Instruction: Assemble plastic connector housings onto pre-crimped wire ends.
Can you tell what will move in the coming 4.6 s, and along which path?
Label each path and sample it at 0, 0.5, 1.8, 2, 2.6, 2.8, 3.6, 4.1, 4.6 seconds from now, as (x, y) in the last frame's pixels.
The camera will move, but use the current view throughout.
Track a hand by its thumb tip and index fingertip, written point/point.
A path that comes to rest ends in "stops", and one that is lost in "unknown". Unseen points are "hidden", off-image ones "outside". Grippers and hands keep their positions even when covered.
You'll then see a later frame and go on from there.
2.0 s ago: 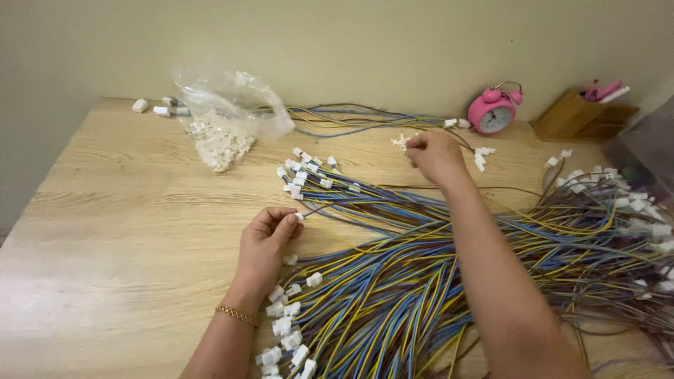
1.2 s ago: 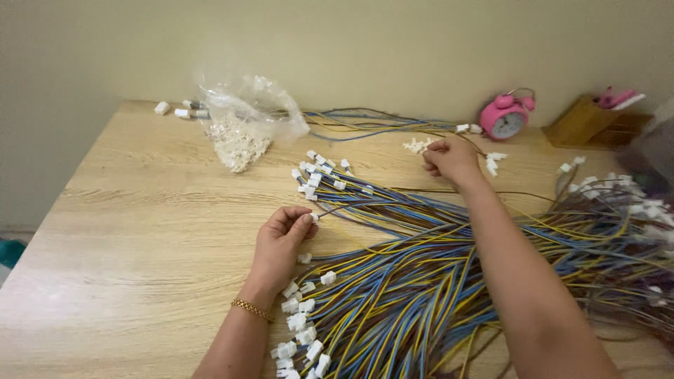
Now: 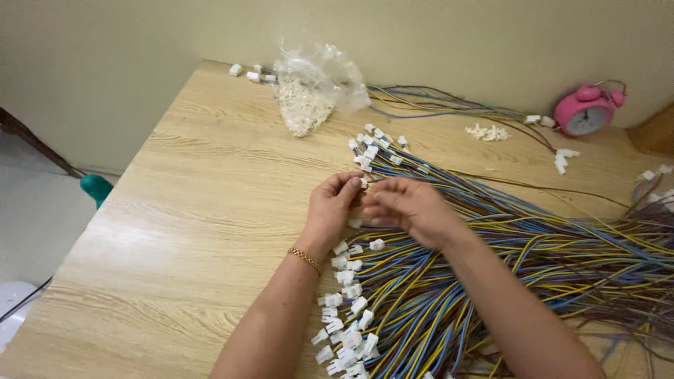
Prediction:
wire harness with white connector: (364, 182) (365, 179) (378, 188) (376, 187) (377, 186) (377, 188) (350, 212) (350, 212) hidden
small white plastic clip: (491, 168) (491, 168) (491, 168) (491, 168) (491, 168) (491, 168) (491, 168) (444, 173) (392, 179)
left hand: (357, 181)/(362, 177) (357, 176)/(362, 171) (371, 189)/(376, 184) (369, 187)/(373, 181) (372, 187)/(374, 181) (371, 188)/(374, 183) (364, 166)/(366, 146) (365, 163)/(364, 156) (360, 174)/(361, 169)
right hand: (384, 193)/(376, 191) (374, 204)/(365, 203) (383, 191)/(380, 195) (385, 190)/(378, 190) (383, 190)/(375, 190) (381, 192)/(372, 194) (496, 143)/(494, 136) (479, 172)/(481, 167) (397, 180)/(394, 173)

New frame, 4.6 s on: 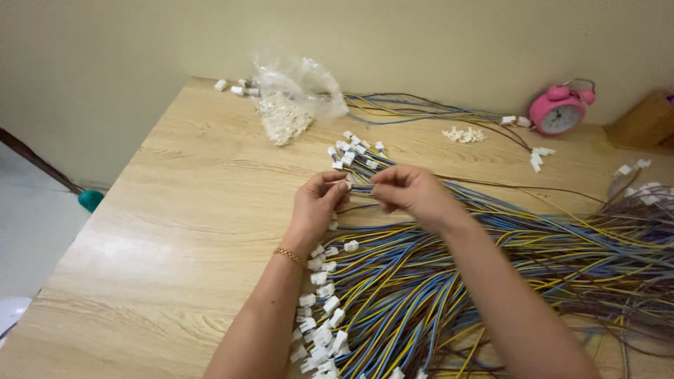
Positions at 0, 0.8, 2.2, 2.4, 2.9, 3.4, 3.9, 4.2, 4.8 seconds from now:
wire harness with white connector: (349, 184) (346, 188) (353, 184) (353, 184) (357, 186) (350, 187) (352, 187) (359, 188) (361, 190)
small white plastic clip: (373, 188) (425, 154) (364, 200) (367, 196) (373, 189) (374, 185) (368, 193) hidden hidden
left hand: (343, 185)/(345, 179) (341, 176)/(332, 172) (346, 187)/(353, 178) (350, 190)/(354, 178) (347, 184)/(350, 187) (347, 184)/(349, 190) (346, 184)/(347, 190) (351, 186)/(353, 192) (355, 189)/(357, 194)
right hand: (378, 190)/(375, 183) (428, 156)/(424, 148) (367, 205)/(361, 200) (369, 201)/(364, 193) (372, 196)/(373, 183) (375, 191)/(376, 180) (367, 200)/(368, 191) (371, 191)/(369, 187) (364, 197)/(361, 189)

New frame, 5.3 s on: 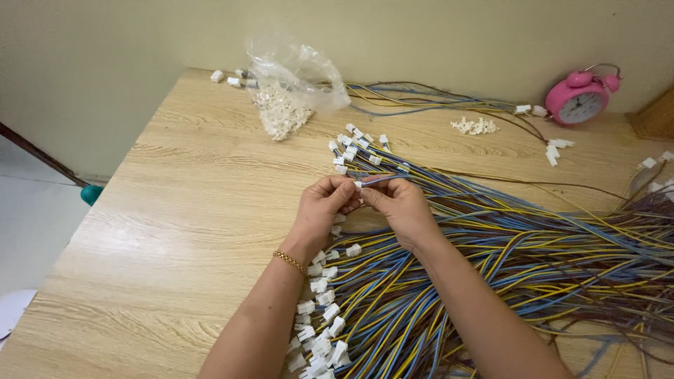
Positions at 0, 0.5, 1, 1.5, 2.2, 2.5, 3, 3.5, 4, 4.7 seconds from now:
small white plastic clip: hidden hidden hidden hidden hidden (467, 117) (376, 189) (369, 192) hidden hidden
left hand: (350, 183)/(354, 189) (355, 185)/(355, 190) (348, 188)/(352, 188) (349, 183)/(352, 188) (348, 184)/(349, 187) (350, 182)/(352, 185) (343, 177)/(345, 179) (351, 180)/(354, 178) (359, 184)/(364, 184) (364, 188)/(366, 189)
right hand: (364, 190)/(362, 184) (363, 191)/(361, 185) (379, 197)/(369, 194) (464, 129)/(470, 123) (462, 117)/(463, 117) (475, 116)/(469, 117) (385, 191)/(375, 185) (373, 196)/(367, 188) (379, 191)/(372, 186) (373, 196)/(368, 189)

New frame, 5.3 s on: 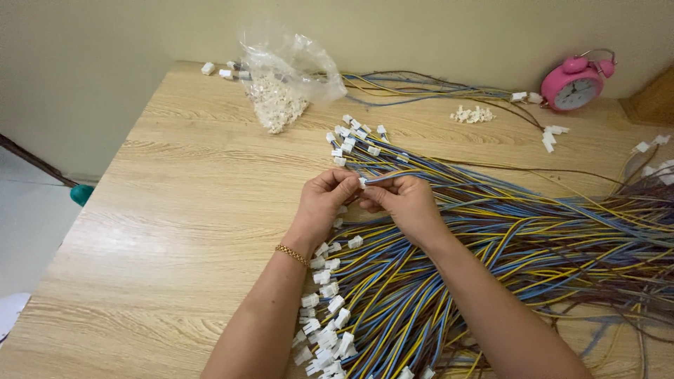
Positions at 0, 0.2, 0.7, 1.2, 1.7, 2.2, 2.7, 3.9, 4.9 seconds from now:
wire harness with white connector: (363, 182) (366, 183) (352, 199) hidden hidden hidden hidden hidden hidden
wire harness with white connector: hidden hidden hidden hidden (342, 171) (343, 170) (337, 179) (340, 184) (351, 183)
small white plastic clip: hidden hidden hidden hidden hidden (450, 110) (346, 188) (366, 175) hidden
left hand: (354, 180)/(357, 181) (357, 180)/(358, 182) (348, 190)/(348, 191) (339, 174)/(340, 164) (347, 175)/(346, 169) (338, 163)/(344, 167) (327, 173)/(336, 178) (335, 177)/(342, 177) (346, 184)/(349, 183)
right hand: (367, 189)/(363, 187) (368, 188)/(363, 187) (404, 168)/(401, 163) (445, 149)/(444, 146) (445, 124)/(449, 118) (450, 116)/(455, 110) (355, 187)/(346, 181) (361, 179)/(363, 169) (360, 185)/(356, 183)

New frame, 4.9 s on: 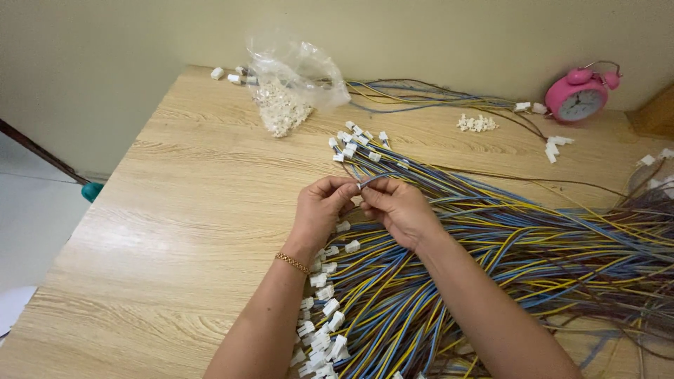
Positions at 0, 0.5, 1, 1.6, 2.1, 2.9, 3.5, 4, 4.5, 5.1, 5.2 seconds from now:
small white plastic clip: hidden hidden hidden hidden hidden hidden hidden (441, 126) (361, 194) hidden hidden
left hand: (354, 187)/(357, 186) (351, 186)/(360, 180) (350, 183)/(355, 189) (353, 186)/(357, 190) (351, 186)/(356, 190) (343, 184)/(347, 190) (342, 187)/(347, 190) (345, 184)/(350, 187) (338, 180)/(345, 177) (347, 182)/(353, 181) (347, 182)/(353, 181)
right hand: (368, 189)/(364, 187) (372, 187)/(367, 177) (369, 189)/(365, 184) (363, 192)/(360, 186) (363, 189)/(361, 190) (467, 121)/(467, 115) (463, 122)/(468, 121) (448, 123)/(439, 119) (367, 198)/(360, 189) (366, 189)/(359, 189) (367, 188)/(359, 188)

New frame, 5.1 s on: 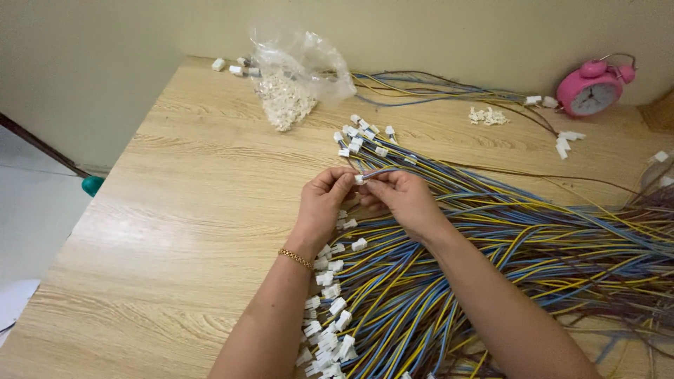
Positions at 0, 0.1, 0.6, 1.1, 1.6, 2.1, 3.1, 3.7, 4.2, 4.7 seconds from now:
wire harness with white connector: hidden hidden hidden hidden hidden hidden hidden (348, 145) (347, 170) (344, 177)
left hand: (350, 177)/(356, 176) (350, 177)/(356, 176) (351, 178)/(356, 177) (353, 179)/(358, 179) (355, 181)/(359, 182) (350, 182)/(356, 183) (355, 143)/(360, 125) (346, 147)/(354, 138) (340, 172)/(345, 166) (331, 171)/(340, 175)
right hand: (370, 184)/(363, 184) (371, 183)/(363, 183) (369, 186)/(361, 186) (367, 186)/(359, 185) (367, 190)/(365, 192) (394, 198)/(390, 205) (508, 135)/(506, 129) (461, 134)/(468, 128) (448, 121)/(446, 116) (372, 185)/(369, 174)

